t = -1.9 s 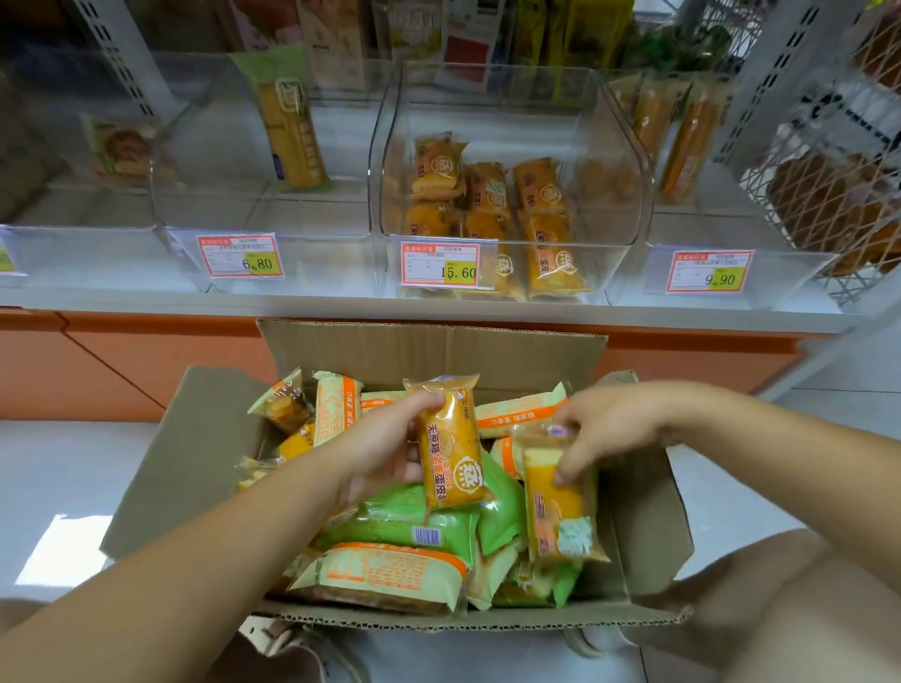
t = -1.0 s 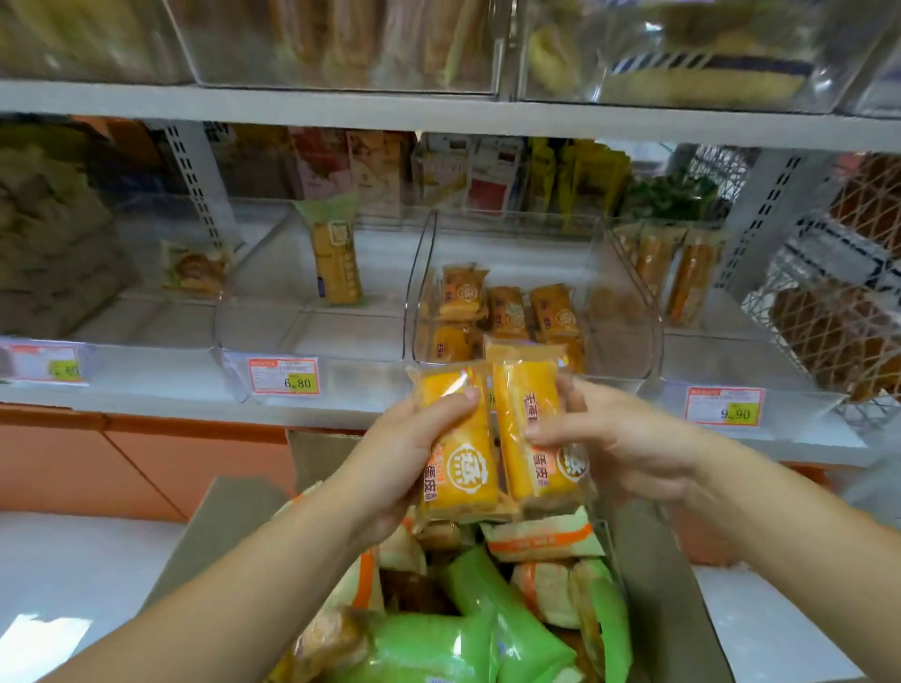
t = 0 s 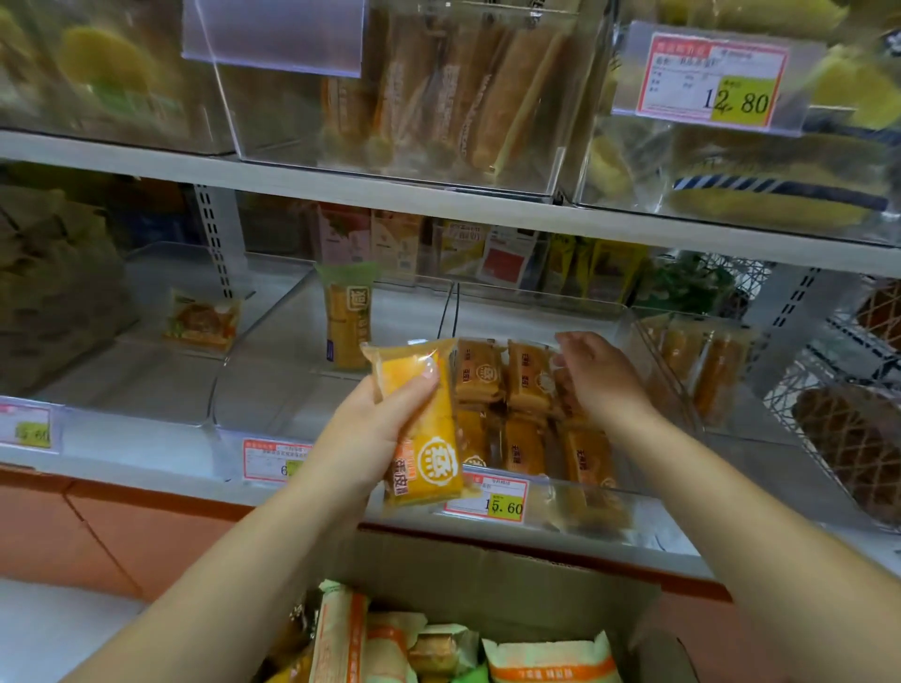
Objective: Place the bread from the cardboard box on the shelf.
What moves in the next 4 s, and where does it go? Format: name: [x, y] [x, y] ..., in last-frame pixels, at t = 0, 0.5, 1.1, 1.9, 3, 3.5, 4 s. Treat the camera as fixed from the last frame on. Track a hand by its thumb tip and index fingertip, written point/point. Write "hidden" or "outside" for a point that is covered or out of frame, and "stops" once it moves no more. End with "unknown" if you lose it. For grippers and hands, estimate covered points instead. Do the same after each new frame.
yellow steamed cake packet: [420, 423] [536, 364] [577, 380] [585, 392] stops
green-ended long bread packet: hidden hidden hidden outside outside [412, 655] [328, 553]
green-ended long bread packet: hidden hidden hidden outside outside [498, 646] [456, 607]
left hand: [440, 377]/[435, 377] [459, 377]/[434, 338] [447, 421]/[427, 354] outside [458, 651]/[448, 634] [418, 647]/[433, 619] [382, 583]/[362, 497]
right hand: [563, 333]/[550, 337] [540, 371]/[568, 329] [558, 381]/[563, 356] outside [536, 586]/[487, 677] [517, 663]/[497, 605] [500, 580]/[489, 515]

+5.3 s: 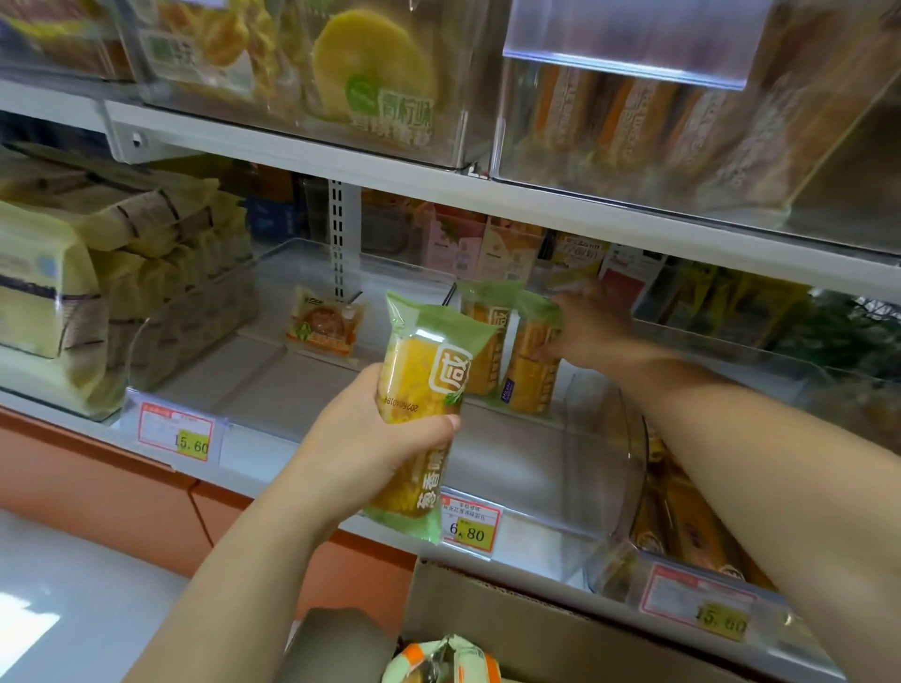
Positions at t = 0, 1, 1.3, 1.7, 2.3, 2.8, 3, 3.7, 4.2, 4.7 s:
green-ended long bread packet: [421, 415] [487, 355] [471, 359] [473, 362] [481, 367] stops
left hand: [467, 418]/[435, 390] [408, 410]/[391, 356] [402, 413]/[403, 364] [419, 423]/[393, 351] outside outside outside outside outside outside
right hand: [531, 356]/[549, 296] [486, 337]/[501, 316] [467, 340]/[488, 335] [470, 345]/[484, 344] outside outside outside outside outside outside

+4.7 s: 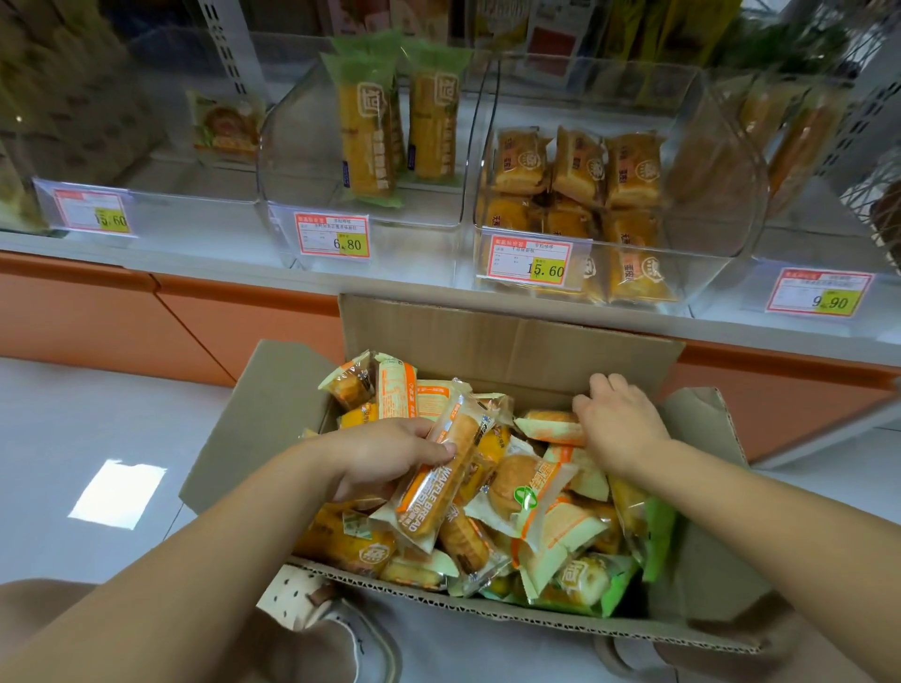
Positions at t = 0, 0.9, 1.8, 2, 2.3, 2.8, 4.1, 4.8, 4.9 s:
long waffle bread packet: [438, 469] [482, 432] [476, 421] [487, 398] [553, 363] [757, 158] [800, 125] [764, 168] [762, 170]
long waffle bread packet: [560, 428] [527, 408] [560, 426] [577, 384] [669, 344] outside [866, 114] stops
left hand: [454, 449]/[463, 452] [516, 421]/[512, 408] [518, 436]/[505, 397] [527, 411]/[505, 378] [604, 376]/[572, 342] [807, 134]/[772, 116] [844, 56]/[814, 66] [791, 164]/[808, 101] [791, 166]/[805, 101]
right hand: [594, 421]/[583, 409] [516, 462]/[529, 388] [586, 438]/[570, 361] [591, 392]/[601, 342] [641, 354]/[626, 339] [881, 135]/outside [815, 134]/[793, 115] [755, 200]/[747, 189] [756, 200]/[750, 189]

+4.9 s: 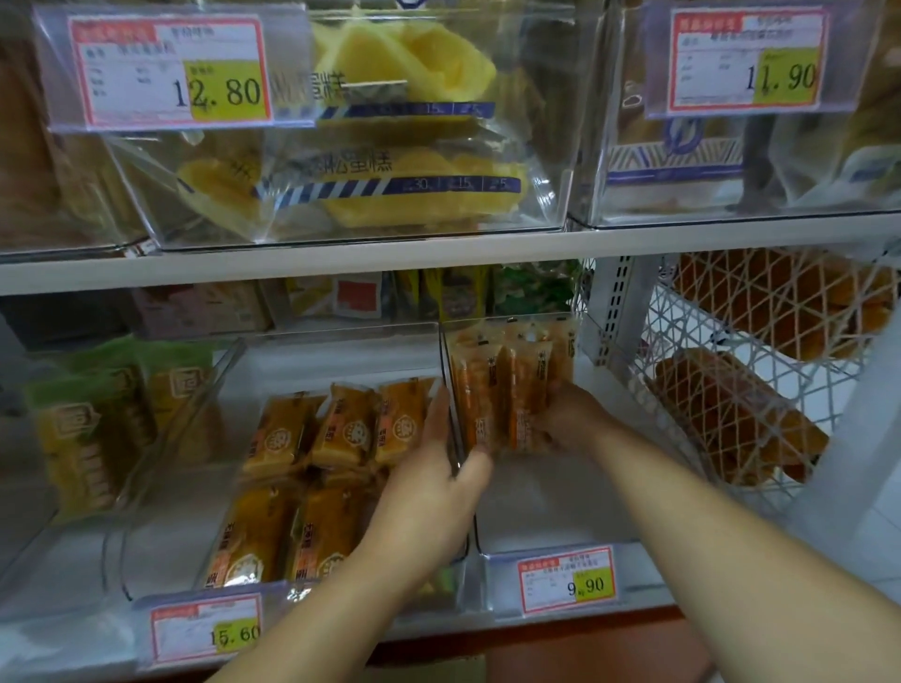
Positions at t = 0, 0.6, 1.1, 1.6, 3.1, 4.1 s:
left hand: [490, 438]/[483, 373] [491, 434]/[482, 377] [492, 435]/[483, 382] [466, 476]/[440, 394] outside outside
right hand: [534, 418]/[530, 404] [522, 423]/[523, 406] [522, 422]/[527, 384] [543, 408]/[550, 377] outside outside

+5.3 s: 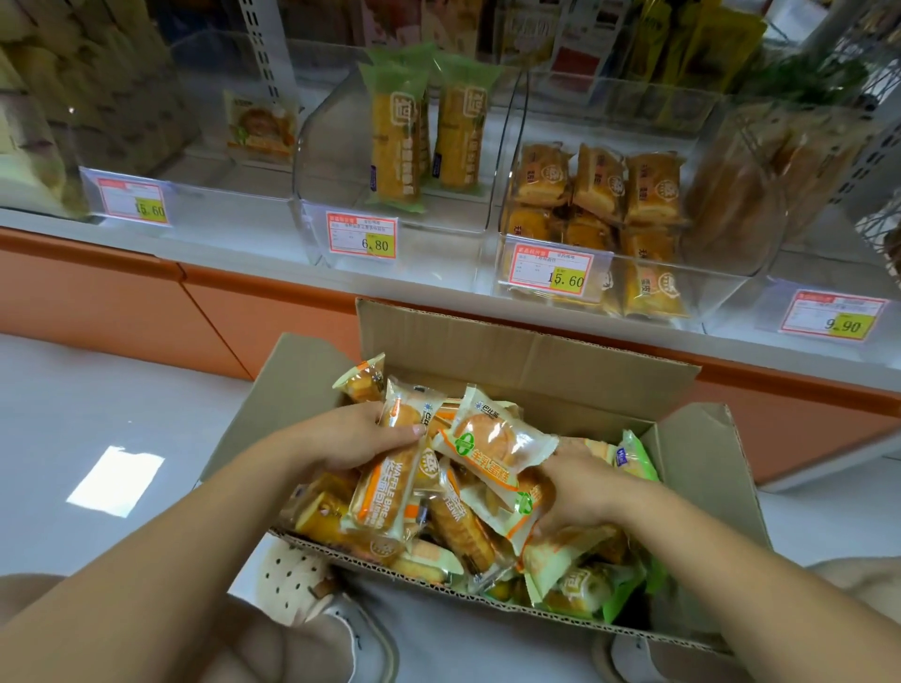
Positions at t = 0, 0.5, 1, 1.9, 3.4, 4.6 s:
round bun in cream and orange wrapper: [512, 501] [541, 504] [555, 511] [530, 385] [230, 142] [240, 142]
round bun in cream and orange wrapper: [491, 437] [491, 437] [507, 453] [427, 331] [115, 179] [209, 173]
left hand: [428, 427]/[413, 438] [438, 434]/[459, 356] [482, 472]/[498, 406] [435, 337]/[411, 282] [110, 185]/[99, 161] [83, 156]/[50, 130]
right hand: [528, 534]/[517, 458] [539, 543]/[545, 461] [565, 536]/[554, 465] [537, 417]/[538, 354] [219, 140]/[237, 120] [208, 170]/[222, 146]

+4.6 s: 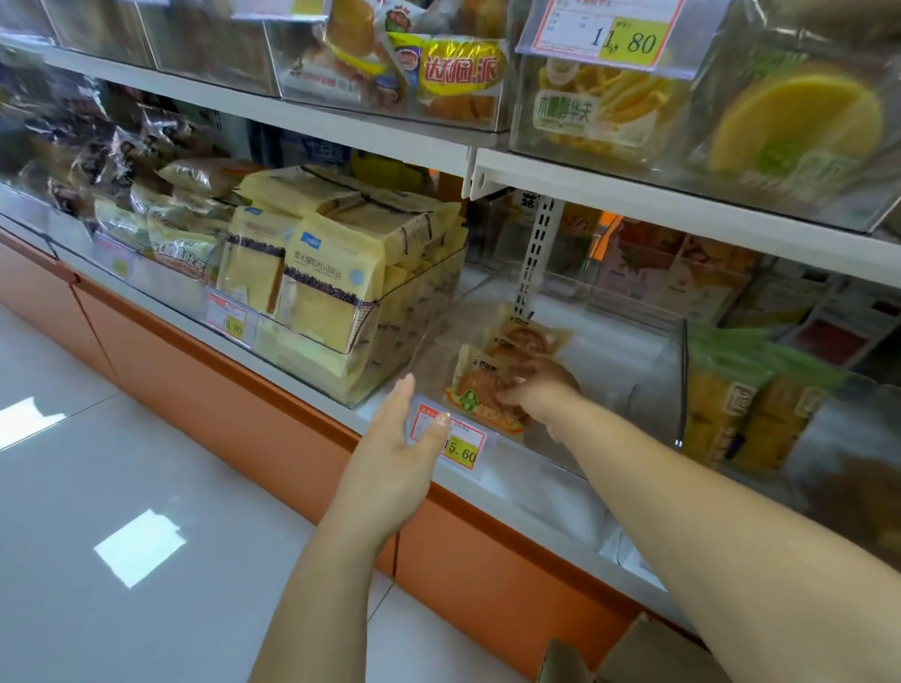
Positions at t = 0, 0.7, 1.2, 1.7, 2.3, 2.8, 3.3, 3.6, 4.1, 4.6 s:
round bun in cream and orange wrapper: outside outside outside outside outside outside outside outside [745, 463] [453, 387]
round bun in cream and orange wrapper: outside outside outside outside outside outside outside outside outside [543, 561]
left hand: [443, 405]/[408, 359] [534, 458]/[503, 382] outside outside outside outside outside outside outside/[583, 605] [523, 563]/[483, 500]
right hand: [493, 396]/[504, 368] [680, 494]/[670, 431] outside outside outside outside outside outside [780, 493]/[786, 381] [450, 420]/[452, 371]

